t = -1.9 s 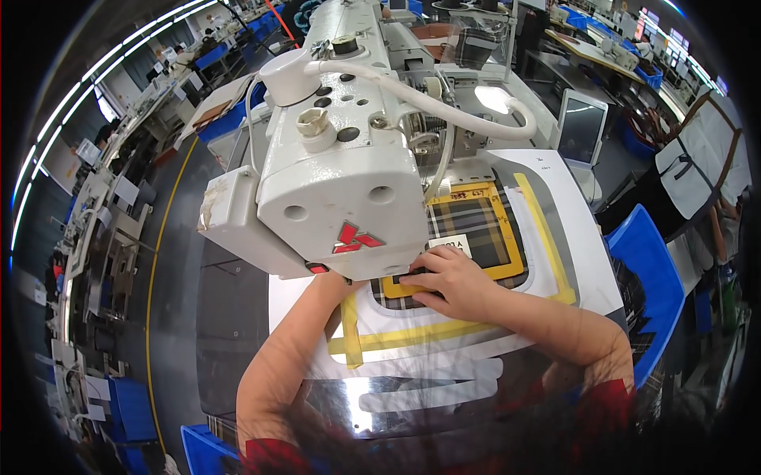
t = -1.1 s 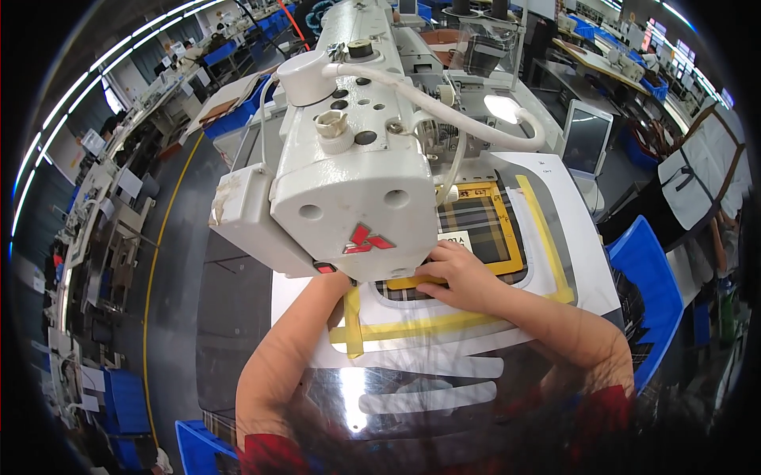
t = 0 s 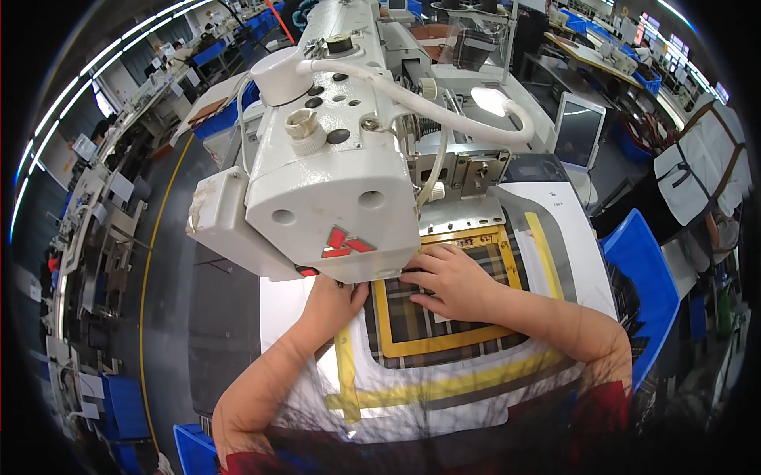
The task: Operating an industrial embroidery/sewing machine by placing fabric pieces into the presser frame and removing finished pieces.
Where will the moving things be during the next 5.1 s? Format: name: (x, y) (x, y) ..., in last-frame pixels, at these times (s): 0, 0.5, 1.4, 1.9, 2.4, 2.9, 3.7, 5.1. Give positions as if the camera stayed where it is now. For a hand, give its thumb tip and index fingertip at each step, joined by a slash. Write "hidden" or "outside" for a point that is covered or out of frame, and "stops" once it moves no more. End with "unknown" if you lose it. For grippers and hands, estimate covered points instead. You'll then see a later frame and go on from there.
plaid fabric panel with labelled pocket: (442, 303) (451, 290) (450, 296) (454, 294) (467, 286) (463, 290) (457, 291) (445, 273)
left hand: (365, 282)/(363, 267) (374, 307)/(376, 287) (405, 326)/(410, 296) (401, 326)/(407, 299) (443, 315)/(441, 284) (461, 306)/(462, 274) (471, 314)/(470, 276) (465, 313)/(461, 287)
right hand: (415, 299)/(406, 279) (475, 291)/(474, 266) (498, 275)/(495, 256) (496, 276)/(492, 256) (489, 280)/(487, 259) (485, 284)/(481, 264) (495, 332)/(487, 319) (490, 293)/(486, 285)

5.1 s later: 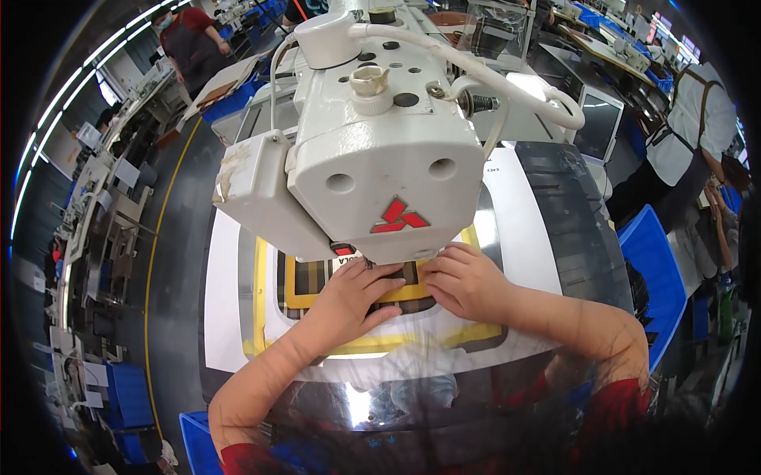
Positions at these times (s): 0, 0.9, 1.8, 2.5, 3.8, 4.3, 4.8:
plaid fabric panel with labelled pocket: (345, 267) (348, 246) (376, 233) (376, 233) (385, 233) (492, 225) (264, 222)
left hand: (398, 313)/(398, 283) (401, 302)/(397, 263) (371, 351)/(390, 324) (316, 352)/(326, 341) (316, 352)/(327, 346) (323, 357)/(335, 346) (272, 341)/(268, 317)
right hand: (432, 292)/(427, 282) (433, 253)/(432, 248) (452, 276)/(449, 251) (482, 260)/(485, 254) (483, 265)/(488, 259) (591, 214)/(599, 216) (441, 374)/(440, 360)

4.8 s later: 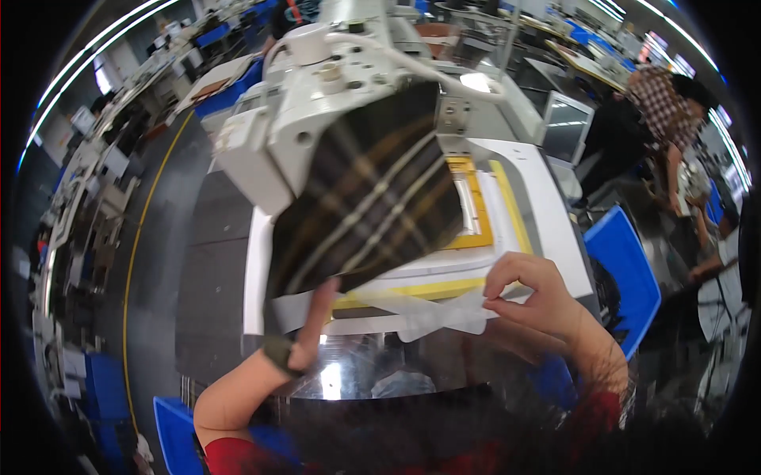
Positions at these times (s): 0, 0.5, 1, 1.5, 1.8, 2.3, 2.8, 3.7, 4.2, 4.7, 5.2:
plaid fabric panel with labelled pocket: (363, 196) (182, 440) (210, 464) hidden hidden hidden hidden hidden hidden hidden hidden
translucent white strip: (438, 313) (466, 300) (489, 307) (448, 270) (420, 272) (400, 248) (427, 236) (424, 231) hidden hidden hidden
translucent white strip: (428, 327) (428, 327) (428, 327) (428, 327) (428, 327) (428, 327) (428, 327) (428, 327) (428, 327) (409, 326) (399, 335)
left hand: (339, 301)/(335, 280) (192, 447)/(179, 439) (177, 363)/(169, 355) (442, 286)/(436, 270) (405, 275)/(396, 277) (400, 300)/(396, 263) (398, 295)/(394, 255) (399, 344)/(418, 327) (198, 340)/(193, 331) (244, 377)/(233, 370) (174, 390)/(179, 382)
right hand: (487, 309)/(491, 293) (512, 298)/(508, 281) (520, 283)/(521, 276) (484, 270)/(484, 261) (429, 265)/(431, 254) (407, 247)/(418, 240) (465, 236)/(479, 236) (461, 243)/(474, 238) (458, 270)/(450, 250) (437, 337)/(430, 328) (430, 344)/(421, 337)

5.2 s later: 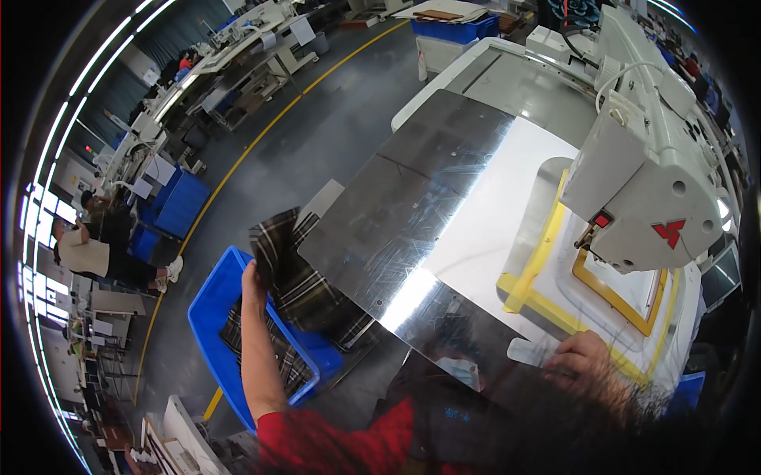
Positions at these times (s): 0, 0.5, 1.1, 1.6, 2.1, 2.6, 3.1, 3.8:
plain plaid fabric panel: (303, 279) (386, 267) (465, 261) (487, 257) (521, 279) (585, 295) (584, 282) (615, 272)
left hand: (251, 259)/(261, 253) (422, 251)/(422, 245) (504, 213)/(504, 201) (535, 209)/(542, 188) (506, 215)/(517, 189) (531, 198)/(539, 182) (526, 198)/(530, 182) (520, 265)/(528, 256)
right hand: (548, 377)/(550, 367) (538, 373)/(540, 365) (511, 291)/(501, 272) (525, 302)/(520, 278) (565, 327)/(564, 301) (634, 346)/(634, 333) (646, 272)/(650, 272) (637, 336)/(642, 330)

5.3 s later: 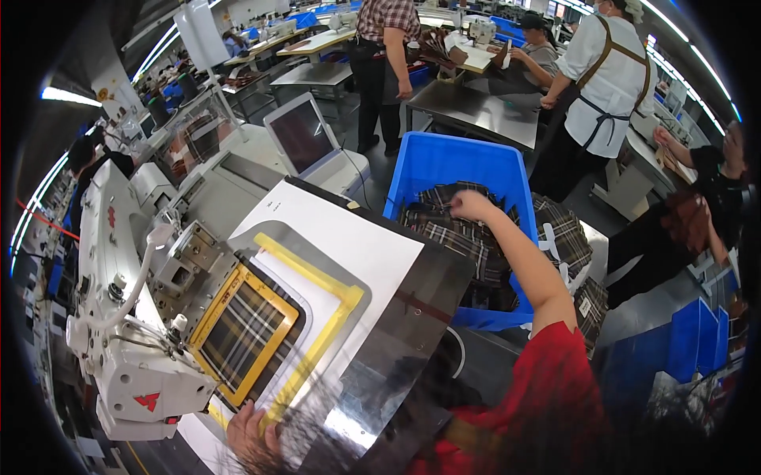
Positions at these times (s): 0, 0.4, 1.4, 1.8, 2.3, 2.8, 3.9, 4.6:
plaid pocket piece with white label: (442, 214) (452, 240) (435, 212) (284, 276) (252, 340) (252, 337) (246, 326) (250, 321)
left hand: (273, 422)/(258, 410) (269, 424)/(254, 412) (276, 428)/(261, 411) (268, 421)/(256, 409) (220, 389)/(211, 376) (228, 381)/(213, 362) (228, 378)/(221, 363) (228, 384)/(223, 369)
right hand: (446, 211)/(451, 202) (459, 254)/(465, 238) (450, 192)/(451, 188) (299, 241)/(296, 236) (225, 312)/(227, 307) (231, 327)/(231, 323) (265, 387)/(250, 383) (263, 382)/(253, 376)

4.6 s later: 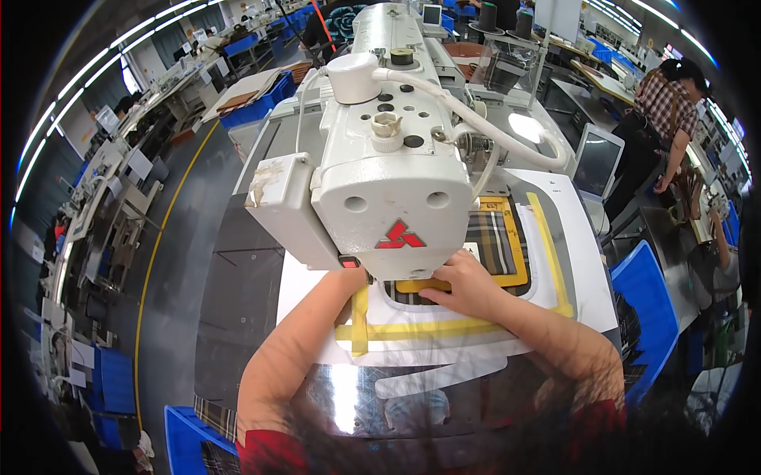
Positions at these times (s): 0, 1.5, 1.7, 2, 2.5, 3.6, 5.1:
plaid pocket piece with white label: (476, 243) (452, 262) (449, 262) (453, 259) (453, 259) (450, 260) (447, 260)
left hand: (387, 261)/(400, 247) (382, 240)/(379, 223) (378, 249)/(375, 231) (410, 283)/(417, 254) (414, 280)/(423, 250) (424, 276)/(426, 248) (484, 277)/(477, 239)
right hand: (429, 293)/(425, 281) (424, 257)/(417, 238) (443, 262)/(436, 239) (496, 260)/(495, 236) (496, 257)/(496, 233) (492, 257)/(491, 234) (505, 298)/(499, 280)

